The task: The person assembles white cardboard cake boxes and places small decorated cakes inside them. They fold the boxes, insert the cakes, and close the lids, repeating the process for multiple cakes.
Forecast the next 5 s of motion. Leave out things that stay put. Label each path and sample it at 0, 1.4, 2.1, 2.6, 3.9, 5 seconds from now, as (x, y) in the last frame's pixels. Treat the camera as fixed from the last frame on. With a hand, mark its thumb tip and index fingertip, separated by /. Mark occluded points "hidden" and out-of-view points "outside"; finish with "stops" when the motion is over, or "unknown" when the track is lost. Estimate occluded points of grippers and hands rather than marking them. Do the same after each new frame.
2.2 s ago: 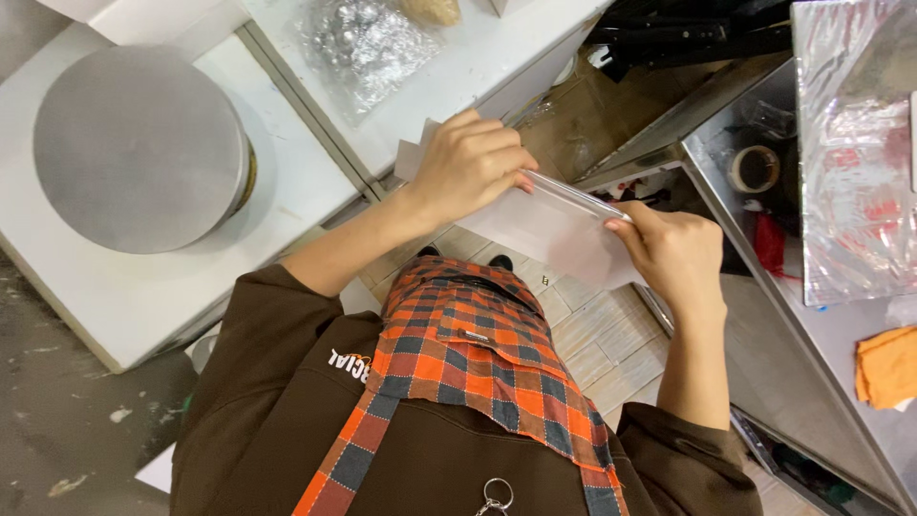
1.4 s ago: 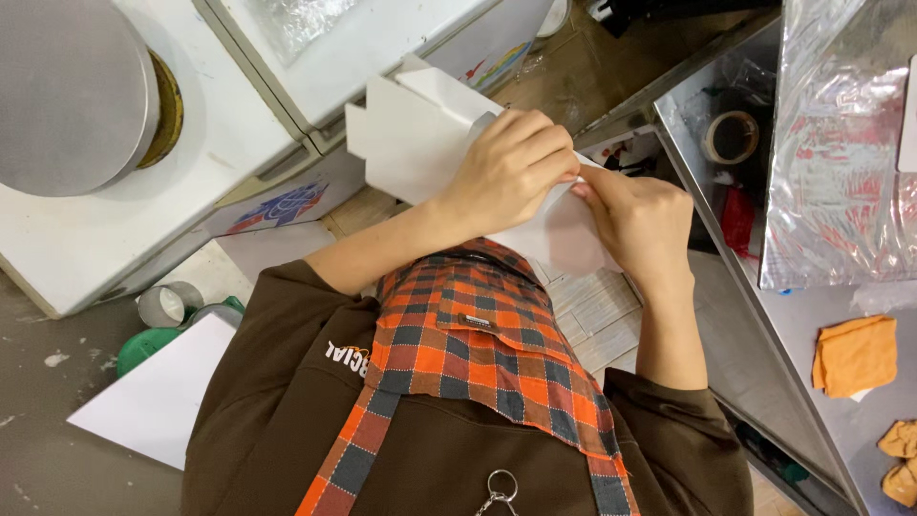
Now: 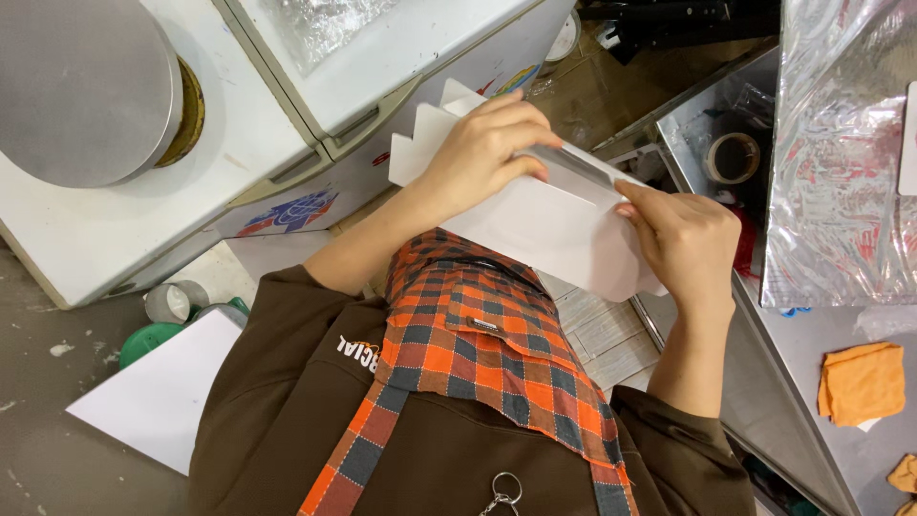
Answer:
white cardboard cake box with window: (533, 204) (512, 179) (535, 182) (526, 229) (545, 156) (519, 233)
left hand: (545, 170)/(537, 156) (541, 182)/(556, 163) (508, 173)/(466, 99) (469, 256)/(489, 212) (481, 170)/(474, 128) (495, 223)/(502, 223)
right hand: (617, 206)/(623, 187) (546, 177)/(596, 129) (573, 184)/(613, 141) (556, 218)/(558, 193) (564, 198)/(612, 129) (509, 241)/(542, 169)

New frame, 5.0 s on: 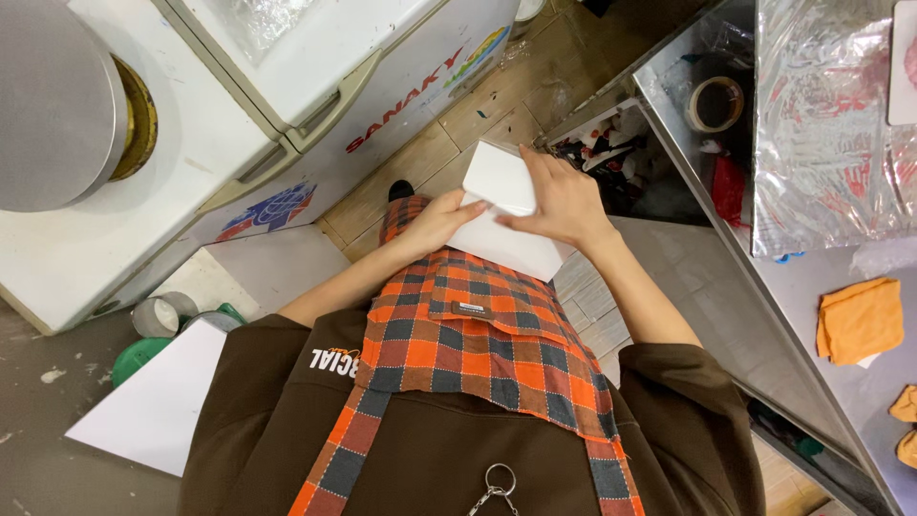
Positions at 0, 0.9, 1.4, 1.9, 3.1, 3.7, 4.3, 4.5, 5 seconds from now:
white cardboard cake box with window: (509, 212) (512, 210) (534, 186) (564, 99) (494, 128) (315, 131) (104, 124) outside outside
left hand: (484, 203)/(491, 202) (480, 205)/(470, 170) (473, 225)/(467, 151) (454, 165)/(459, 45) (481, 209)/(448, 94) (301, 148)/(271, 115) (71, 196)/(4, 146) outside outside
right hand: (499, 221)/(528, 143) (523, 205)/(533, 157) (613, 124)/(612, 96) (656, 117)/(647, 83) (610, 137)/(571, 118) (456, 161)/(447, 122) (368, 127)/(358, 46) (295, 112)/(273, 26) (129, 72)/(138, 48)

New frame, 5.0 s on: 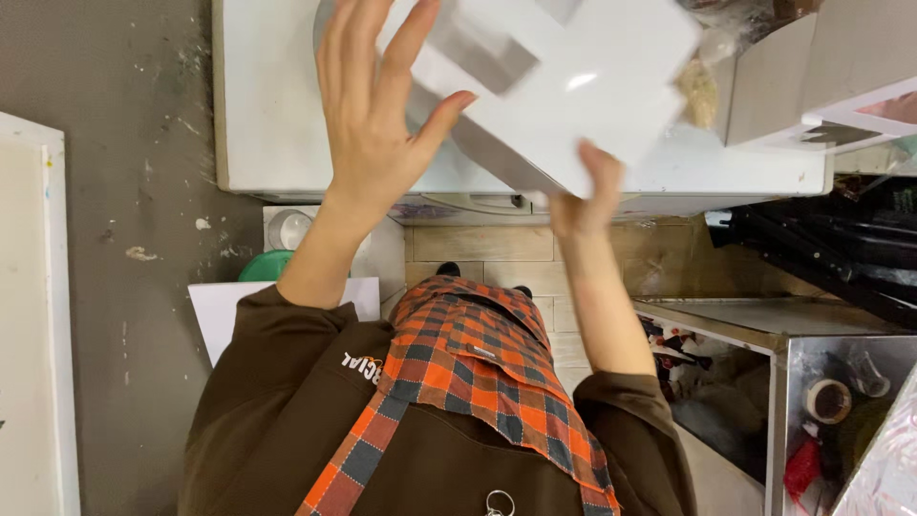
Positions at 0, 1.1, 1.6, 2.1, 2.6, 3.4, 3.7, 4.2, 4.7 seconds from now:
white cardboard cake box with window: (537, 79) (525, 172) stops
pink heart-shaped cake on white base: outside outside outside outside outside outside outside outside (864, 449)
left hand: (469, 100)/(435, 18) (637, 244)/(671, 215) (706, 320)/(737, 302) (740, 429)/(769, 422) (715, 419)/(737, 412) (691, 418)/(713, 410) (681, 419)/(703, 408) (678, 418)/(700, 407) (788, 340)/(784, 344)
right hand: (582, 150)/(583, 130) (815, 391)/(811, 378) outside outside (865, 449)/outside (852, 493)/(822, 456) (875, 492)/(834, 450) (817, 465)/(820, 457) (776, 482)/(772, 458)

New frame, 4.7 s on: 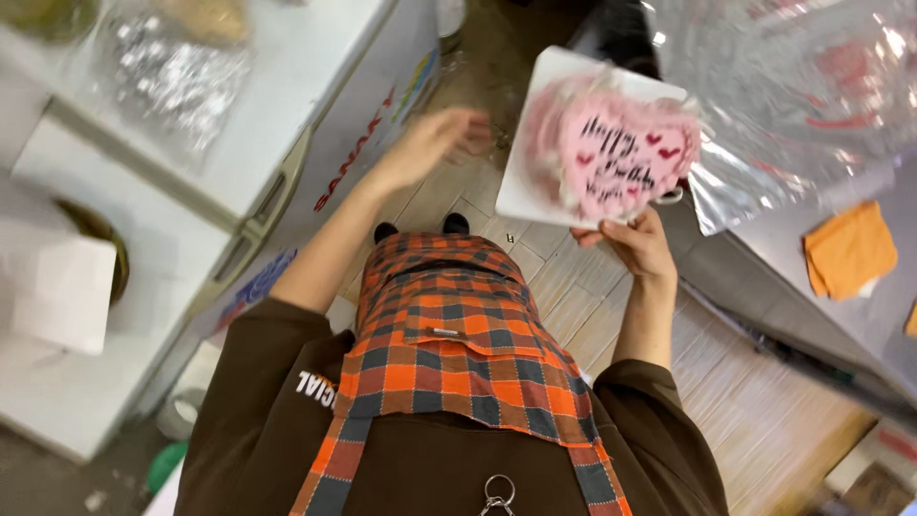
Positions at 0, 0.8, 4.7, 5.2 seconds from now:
pink heart-shaped cake on white base: (609, 143) (195, 202) (69, 177) (47, 195)
left hand: (466, 128)/(487, 126) (215, 278)/(249, 244) unknown
right hand: (606, 225)/(594, 207) (364, 211)/(342, 189) (92, 115)/(97, 109) (85, 153)/(97, 167)

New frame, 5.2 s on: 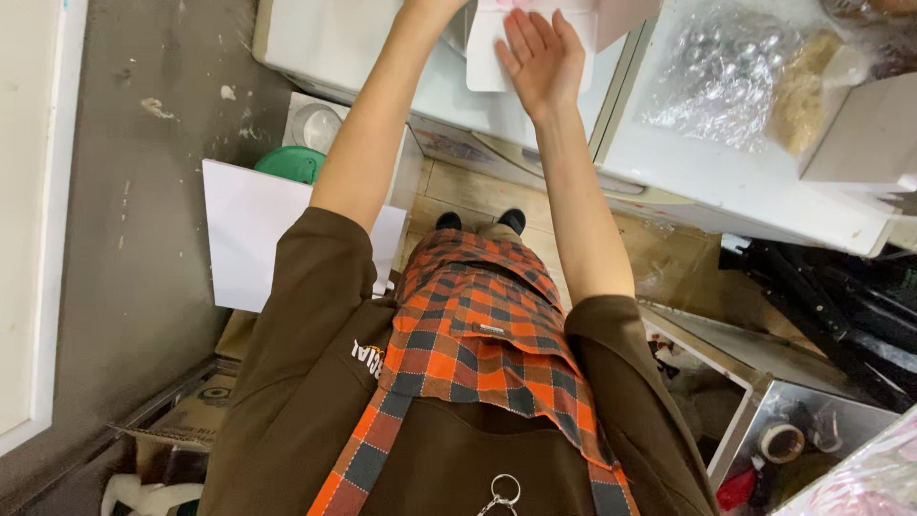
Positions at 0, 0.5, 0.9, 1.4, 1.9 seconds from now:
white cardboard cake box with window: hidden outside outside outside (535, 20)
pink heart-shaped cake on white base: (516, 4) outside hidden hidden hidden
right hand: (558, 20)/(530, 13) (619, 81)/(612, 73) outside (558, 26)/(564, 31) (570, 60)/(591, 24)

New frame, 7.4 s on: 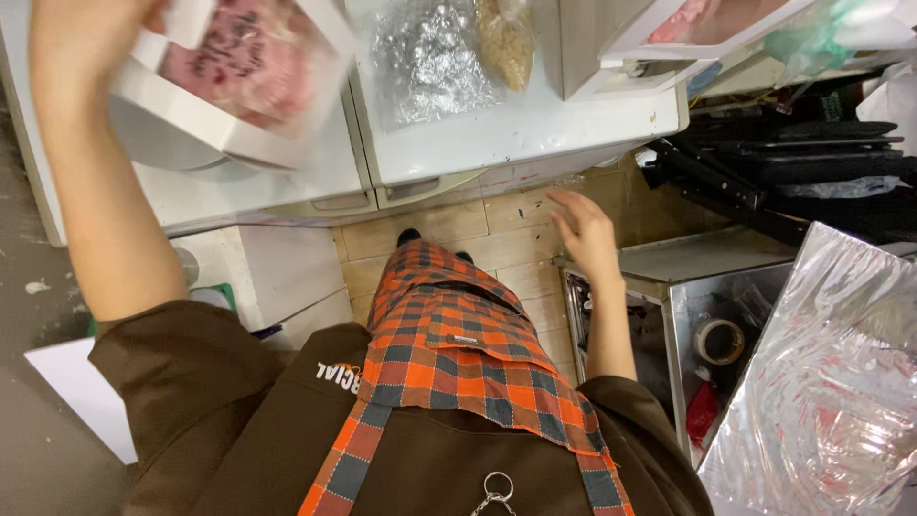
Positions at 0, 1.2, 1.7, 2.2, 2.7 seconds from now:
right hand: (552, 212)/(553, 191) (334, 269)/(326, 263) (268, 293)/(272, 279) (381, 298)/(390, 283) (609, 422)/(614, 404)

